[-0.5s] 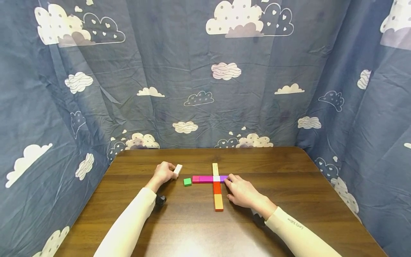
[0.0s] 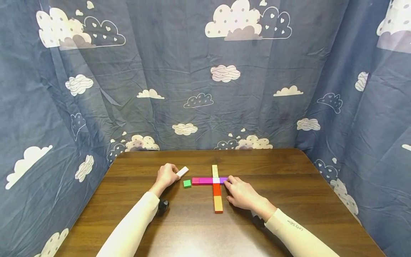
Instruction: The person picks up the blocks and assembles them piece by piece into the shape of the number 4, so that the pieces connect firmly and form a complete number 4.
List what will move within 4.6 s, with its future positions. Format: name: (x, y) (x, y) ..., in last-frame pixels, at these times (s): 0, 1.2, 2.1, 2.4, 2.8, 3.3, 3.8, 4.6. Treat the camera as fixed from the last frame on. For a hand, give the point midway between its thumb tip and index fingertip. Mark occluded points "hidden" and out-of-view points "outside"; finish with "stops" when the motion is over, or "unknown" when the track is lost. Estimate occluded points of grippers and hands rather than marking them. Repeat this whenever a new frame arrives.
pale wooden rectangular block: (182, 172) (186, 170) (195, 170) stops
left hand: (185, 175) (188, 170) (197, 172) stops

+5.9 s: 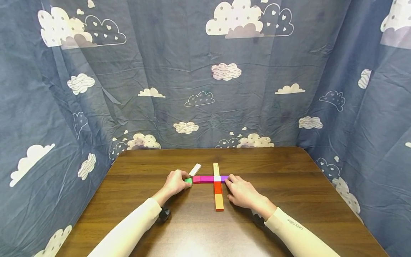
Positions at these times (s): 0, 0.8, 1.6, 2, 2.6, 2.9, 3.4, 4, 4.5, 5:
small green block: (188, 182) (189, 182) (188, 181) (188, 174) (191, 164) (194, 160) (200, 159) (202, 162) stops
left hand: (197, 181) (198, 182) (195, 181) (195, 175) (199, 165) (201, 160) (206, 159) stops

